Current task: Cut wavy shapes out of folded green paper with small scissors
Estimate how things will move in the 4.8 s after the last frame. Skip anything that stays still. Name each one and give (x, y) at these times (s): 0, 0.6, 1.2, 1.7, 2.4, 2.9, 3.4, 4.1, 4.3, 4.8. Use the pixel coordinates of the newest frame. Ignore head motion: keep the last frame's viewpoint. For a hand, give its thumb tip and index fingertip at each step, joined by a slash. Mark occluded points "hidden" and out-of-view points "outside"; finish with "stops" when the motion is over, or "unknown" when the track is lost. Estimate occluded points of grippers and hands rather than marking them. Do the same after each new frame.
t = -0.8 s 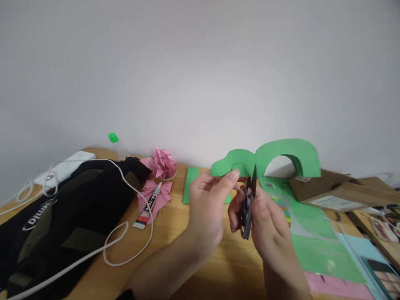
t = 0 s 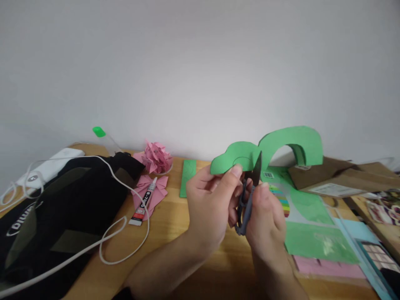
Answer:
folded green wavy paper: (260, 155) (261, 153) (259, 153) (262, 153) (274, 198) (285, 220) (286, 237) (310, 236) (316, 214) (295, 158)
small blue-handled scissors: (249, 193) (250, 192) (250, 192) (250, 193) (265, 241) (270, 271) (268, 291) (279, 281) (285, 262) (274, 207)
left hand: (241, 165)/(237, 185) (243, 166)/(240, 183) (244, 165)/(240, 180) (245, 169)/(239, 173) (263, 214)/(247, 214) (270, 244)/(251, 239) (264, 258)/(246, 256) (280, 249)/(268, 265) (284, 227)/(270, 250) (267, 175)/(261, 194)
right hand: (257, 184)/(237, 210) (257, 184)/(238, 213) (256, 182)/(241, 211) (259, 183)/(244, 215) (278, 236)/(249, 253) (285, 269)/(251, 279) (284, 292)/outside (303, 280)/(256, 281) (309, 259)/(259, 262) (292, 199)/(253, 213)

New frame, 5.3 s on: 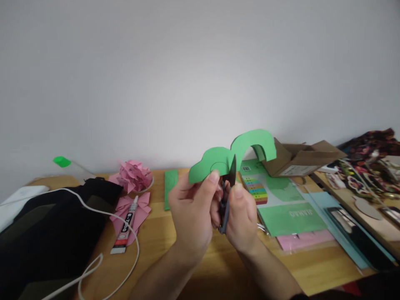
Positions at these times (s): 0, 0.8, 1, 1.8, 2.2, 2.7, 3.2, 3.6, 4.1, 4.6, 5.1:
folded green wavy paper: (231, 155) (237, 156) (236, 160) (237, 160) (237, 160) (237, 160) (236, 159) (237, 162) (232, 156) (223, 155) (241, 161)
small blue-handled scissors: (228, 193) (232, 193) (234, 194) (237, 195) (237, 195) (237, 195) (237, 195) (235, 195) (234, 197) (262, 173) (274, 172)
left hand: (217, 171)/(215, 186) (217, 172)/(220, 188) (215, 171)/(217, 182) (217, 172)/(221, 185) (217, 171)/(220, 186) (217, 171)/(220, 184) (217, 170)/(220, 186) (217, 170)/(218, 190) (209, 167)/(209, 180) (206, 162)/(206, 176) (223, 170)/(225, 176)
right hand: (234, 185)/(218, 209) (238, 186)/(224, 207) (239, 186)/(228, 209) (241, 182)/(230, 208) (238, 183)/(233, 211) (239, 184)/(235, 216) (238, 183)/(233, 216) (237, 186)/(231, 220) (234, 183)/(225, 210) (274, 177)/(241, 180) (240, 166)/(245, 175)

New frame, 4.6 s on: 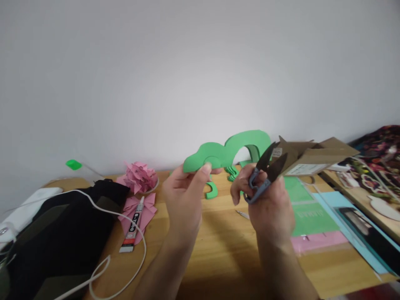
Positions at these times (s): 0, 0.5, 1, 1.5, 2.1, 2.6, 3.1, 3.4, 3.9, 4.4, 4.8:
folded green wavy paper: (226, 155) (244, 161) (241, 160) (246, 160) (211, 147) (209, 147) (218, 149) (226, 153) (226, 152) (228, 154) (229, 156)
small blue-handled scissors: (265, 172) (278, 172) (269, 167) (280, 172) (222, 182) (223, 186) (223, 191) (227, 186) (227, 186) (228, 179) (231, 180)
left hand: (209, 163)/(209, 176) (226, 170)/(229, 177) (228, 171)/(229, 175) (231, 171)/(232, 174) (201, 159)/(200, 170) (199, 158)/(198, 172) (208, 160)/(207, 172) (216, 163)/(217, 181) (216, 163)/(219, 183) (216, 167)/(217, 179) (216, 167)/(219, 179)
right hand: (278, 176)/(244, 180) (243, 166)/(249, 175) (240, 165)/(248, 176) (243, 166)/(249, 175) (229, 172)/(214, 197) (227, 174)/(217, 198) (224, 179)/(215, 201) (228, 176)/(217, 198) (230, 175)/(216, 194) (234, 173)/(221, 198) (235, 175)/(224, 200)

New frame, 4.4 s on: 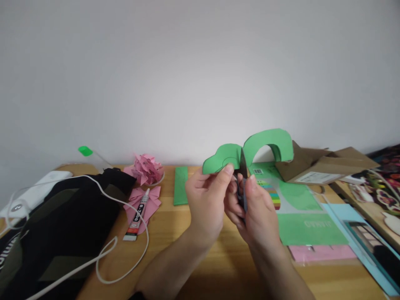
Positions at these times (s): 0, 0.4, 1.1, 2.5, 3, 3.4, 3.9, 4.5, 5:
folded green wavy paper: (245, 153) (247, 155) (252, 158) (256, 167) (256, 172) (255, 174) (256, 176) (243, 183) (256, 202)
small blue-handled scissors: (242, 179) (246, 180) (248, 184) (252, 190) (253, 192) (252, 194) (252, 193) (309, 170) (275, 179)
left hand: (231, 165)/(231, 177) (232, 166)/(234, 178) (233, 168)/(236, 177) (233, 173)/(236, 188) (232, 176)/(235, 187) (231, 178)/(235, 186) (232, 177)/(232, 183) (231, 182)/(229, 185) (252, 195)/(237, 200)
right hand: (249, 173)/(233, 197) (250, 176)/(236, 200) (251, 180)/(241, 206) (256, 185)/(256, 216) (253, 188)/(249, 216) (255, 187)/(259, 221) (254, 187)/(257, 217) (295, 174)/(289, 173) (258, 192)/(273, 201)

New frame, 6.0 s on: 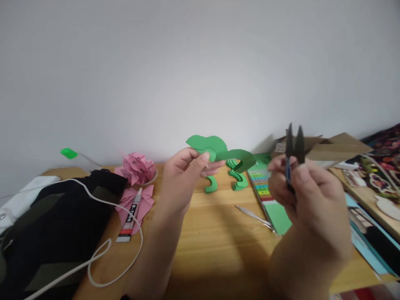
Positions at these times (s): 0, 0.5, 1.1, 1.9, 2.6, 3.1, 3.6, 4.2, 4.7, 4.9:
folded green wavy paper: (222, 152) (223, 150) (231, 154) (231, 157) (228, 159) (227, 163) (235, 178) (242, 162) (213, 145) (216, 146)
small blue-handled scissors: (294, 160) (239, 184) (241, 176) (240, 180) (240, 181) (240, 181) (261, 165) (274, 158) (235, 186) (242, 190)
left hand: (215, 153)/(204, 165) (215, 155)/(209, 167) (222, 159)/(217, 170) (222, 164)/(219, 172) (221, 167)/(220, 173) (221, 171)/(218, 180) (229, 183)/(222, 188) (237, 169)/(236, 179) (208, 154)/(211, 166) (209, 156)/(213, 167)
right hand: (290, 162)/(271, 170) (236, 177)/(232, 200) (241, 165)/(237, 195) (240, 172)/(248, 202) (240, 177)/(251, 207) (240, 180)/(258, 210) (239, 178)/(245, 178) (246, 165)/(252, 172) (238, 182)/(230, 202) (242, 179)/(233, 201)

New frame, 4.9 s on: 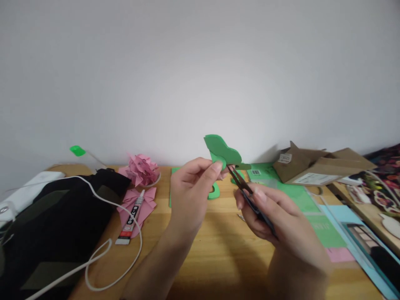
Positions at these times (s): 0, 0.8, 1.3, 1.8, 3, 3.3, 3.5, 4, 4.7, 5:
folded green wavy paper: (226, 154) (237, 159) (236, 160) (237, 161) (242, 164) stops
small blue-handled scissors: (250, 198) (249, 188) (248, 185) (249, 186) (253, 188) stops
left hand: (219, 163)/(222, 174) (233, 170)/(235, 185) (234, 172)/(235, 188) (233, 172)/(234, 190) (236, 177)/(233, 196) (235, 176)/(233, 195) (235, 178)/(234, 194) (235, 176)/(235, 194) (234, 177)/(233, 196) (234, 179)/(232, 197)
right hand: (251, 188)/(241, 209) (252, 174)/(242, 201) (250, 176)/(243, 203) (249, 178)/(245, 205) (254, 180)/(247, 208) (253, 181)/(248, 209) (254, 182)/(248, 209) (253, 182)/(247, 208) (253, 183)/(256, 213) (253, 184)/(258, 214)

